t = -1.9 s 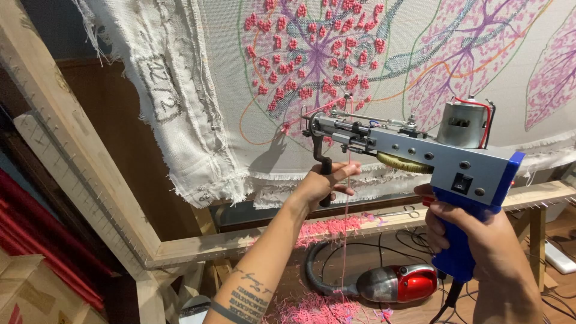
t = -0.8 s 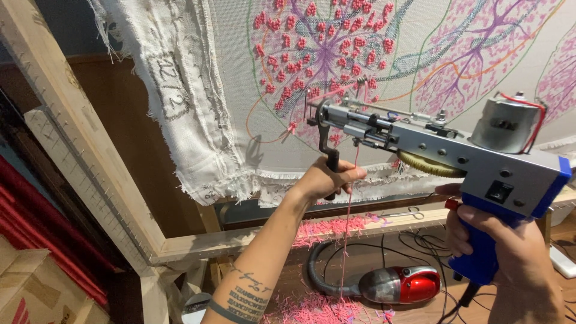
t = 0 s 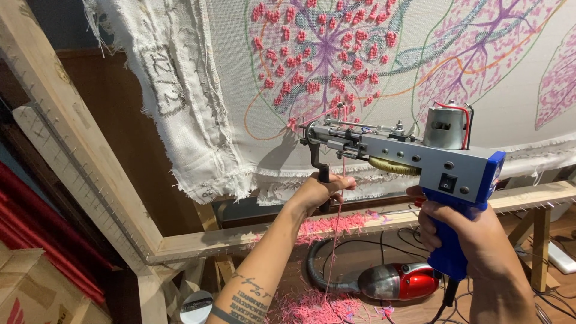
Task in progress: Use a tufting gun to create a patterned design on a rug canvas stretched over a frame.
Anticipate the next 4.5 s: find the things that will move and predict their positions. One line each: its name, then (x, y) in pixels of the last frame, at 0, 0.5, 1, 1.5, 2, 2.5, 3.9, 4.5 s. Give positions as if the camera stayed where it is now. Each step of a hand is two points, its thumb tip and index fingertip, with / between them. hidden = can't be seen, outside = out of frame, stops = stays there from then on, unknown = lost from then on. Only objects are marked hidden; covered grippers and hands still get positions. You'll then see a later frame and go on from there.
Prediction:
blue and silver tufting gun: (421, 160) (374, 161) (369, 163) (394, 156) (476, 156) (497, 157) (454, 166) (420, 161)
pink yarn strand: (340, 209) (328, 201) (328, 201) (332, 199) (358, 202) (383, 208) (358, 212) (339, 208)
left hand: (353, 180)/(353, 187) (332, 167)/(332, 167) (323, 166)/(322, 168) (339, 166)/(342, 156) (370, 161)/(375, 165) (291, 131)/(290, 123) (307, 151)/(304, 156) (318, 158)/(316, 168)
right hand: (428, 209)/(413, 195) (377, 210)/(371, 197) (364, 204)/(359, 197) (393, 203)/(387, 190) (475, 208)/(450, 189) (495, 214)/(469, 188) (460, 223)/(443, 201) (429, 211)/(413, 194)

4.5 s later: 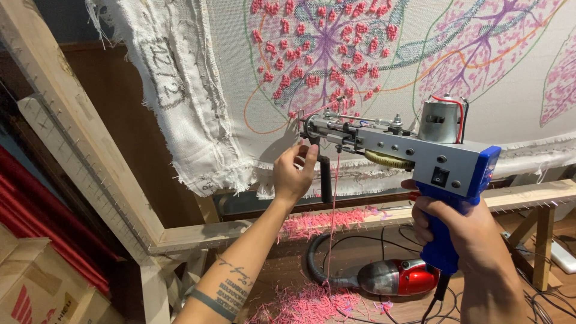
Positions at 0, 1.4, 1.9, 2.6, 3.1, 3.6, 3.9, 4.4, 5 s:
blue and silver tufting gun: (416, 154) (401, 153) (453, 159) (411, 156) (368, 158) (372, 157) (389, 151) (436, 154) (491, 151)
pink yarn strand: (334, 200) (331, 198) (349, 203) (332, 202) (327, 200) (328, 198) (333, 197) (345, 199) (374, 201)
left hand: (315, 150)/(315, 162) (334, 153)/(342, 149) (364, 169)/(367, 172) (351, 170)/(353, 172) (333, 158)/(332, 159) (332, 153)/(332, 154) (339, 154)/(342, 151) (361, 157)/(365, 161) (299, 127)/(291, 119)
right hand: (424, 205)/(408, 187) (405, 201)/(400, 183) (454, 214)/(443, 191) (419, 207)/(408, 189) (368, 200)/(366, 195) (368, 198)/(363, 190) (388, 198)/(384, 181) (439, 204)/(426, 185) (489, 211)/(465, 180)

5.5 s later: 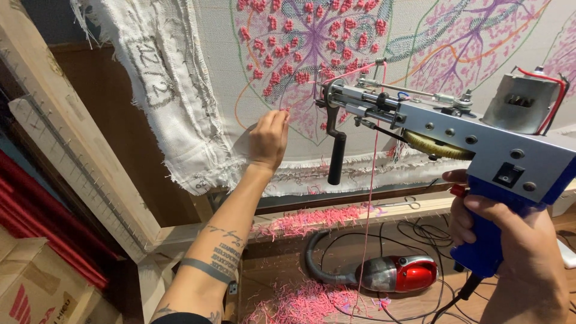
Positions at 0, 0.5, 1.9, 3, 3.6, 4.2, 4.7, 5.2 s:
blue and silver tufting gun: (472, 144) (464, 150) (438, 148) (372, 149) (434, 144) (453, 146) (419, 146) (412, 145)
pink yarn strand: (371, 193) (354, 195) (351, 197) (325, 193) (344, 191) (357, 194) (342, 195) (340, 194)
left hand: (286, 117)/(287, 113) (299, 137)/(301, 146) (362, 160)/(362, 161) (337, 143)/(331, 140) (351, 150)/(358, 154) (366, 165)/(366, 168) (354, 163)/(353, 165) (353, 159)/(353, 161)
right hand: (472, 201)/(456, 175) (465, 208)/(444, 181) (447, 203)/(436, 185) (367, 187)/(364, 187) (437, 194)/(422, 175) (458, 201)/(441, 181) (425, 197)/(414, 178) (418, 195)/(411, 177)

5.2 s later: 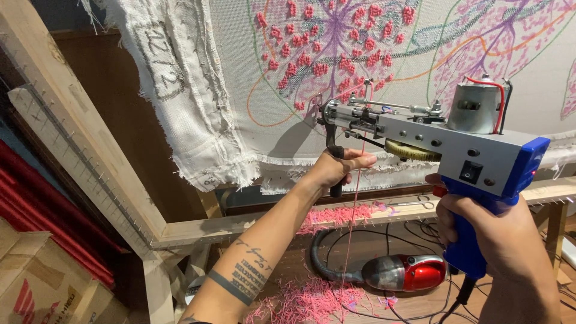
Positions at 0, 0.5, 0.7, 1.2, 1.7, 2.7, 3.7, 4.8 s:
blue and silver tufting gun: (442, 147) (432, 145) (412, 145) (412, 144) (425, 140) (519, 152) (415, 148) (453, 146)
pink yarn strand: (356, 195) (355, 194) (349, 193) (351, 191) (352, 191) (381, 199) (352, 194) (362, 194)
left hand: (373, 159)/(371, 160) (369, 157)/(368, 157) (356, 152)/(352, 158) (352, 150)/(347, 155) (361, 147)/(362, 146) (399, 166)/(399, 171) (367, 150)/(368, 147) (370, 146)/(377, 147)
right hand: (451, 203)/(442, 182) (438, 203)/(429, 184) (413, 193)/(405, 179) (407, 192)/(399, 184) (419, 189)/(407, 177) (522, 219)/(492, 186) (417, 202)/(414, 182) (454, 202)/(439, 180)

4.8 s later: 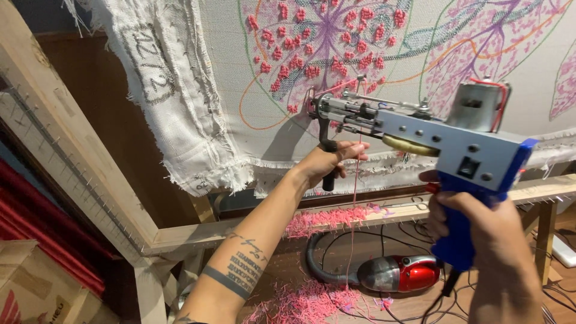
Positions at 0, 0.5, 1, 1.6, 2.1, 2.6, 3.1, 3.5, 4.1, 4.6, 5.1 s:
blue and silver tufting gun: (442, 144) (516, 148) (540, 152) (497, 152) (450, 149) (409, 144) (391, 145) (395, 146) (471, 141) (528, 137) (563, 145)
pink yarn strand: (355, 193) (377, 198) (385, 199) (371, 197) (362, 195) (352, 191) (348, 190) (345, 191) (361, 188) (392, 195) (424, 203)
left hand: (362, 146)/(368, 147) (394, 161)/(396, 166) (401, 155)/(402, 163) (387, 155)/(389, 157) (375, 153)/(374, 155) (360, 146)/(361, 145) (350, 139)/(351, 142) (350, 143)/(351, 139) (379, 140)/(385, 143) (389, 126)/(384, 126) (321, 109)/(322, 119)
right hand: (444, 200)/(430, 178) (517, 216)/(483, 185) (536, 220)/(500, 184) (505, 212)/(475, 190) (459, 203)/(442, 186) (413, 196)/(406, 176) (393, 188)/(387, 179) (397, 192)/(391, 179) (476, 197)/(455, 174) (526, 202)/(494, 172) (552, 212)/(515, 178)

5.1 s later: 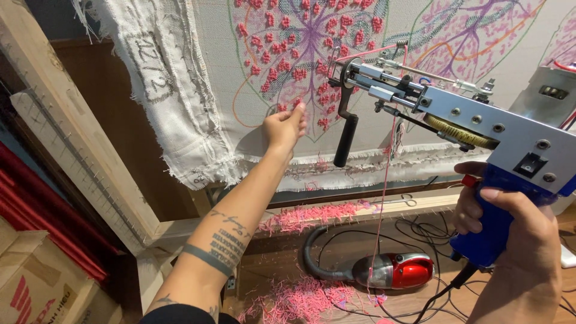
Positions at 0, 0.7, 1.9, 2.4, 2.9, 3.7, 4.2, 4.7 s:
blue and silver tufting gun: (498, 133) (502, 133) (421, 141) (408, 140) (408, 143) (413, 143) (386, 141) (374, 137)
pink yarn strand: (384, 189) (377, 186) (345, 188) (345, 188) (341, 190) (340, 189) (336, 189) (320, 186)
left hand: (302, 108)/(304, 117) (302, 105)/(301, 94) (353, 148)/(356, 144) (353, 149)/(355, 147) (353, 150)/(354, 150) (353, 151)/(354, 150) (343, 144)/(345, 141) (333, 135)/(330, 135)
right hand: (488, 193)/(463, 165) (491, 197)/(468, 167) (424, 188)/(412, 172) (411, 188)/(401, 170) (410, 188)/(403, 171) (418, 191)/(408, 172) (384, 188)/(386, 169) (367, 176)/(363, 174)

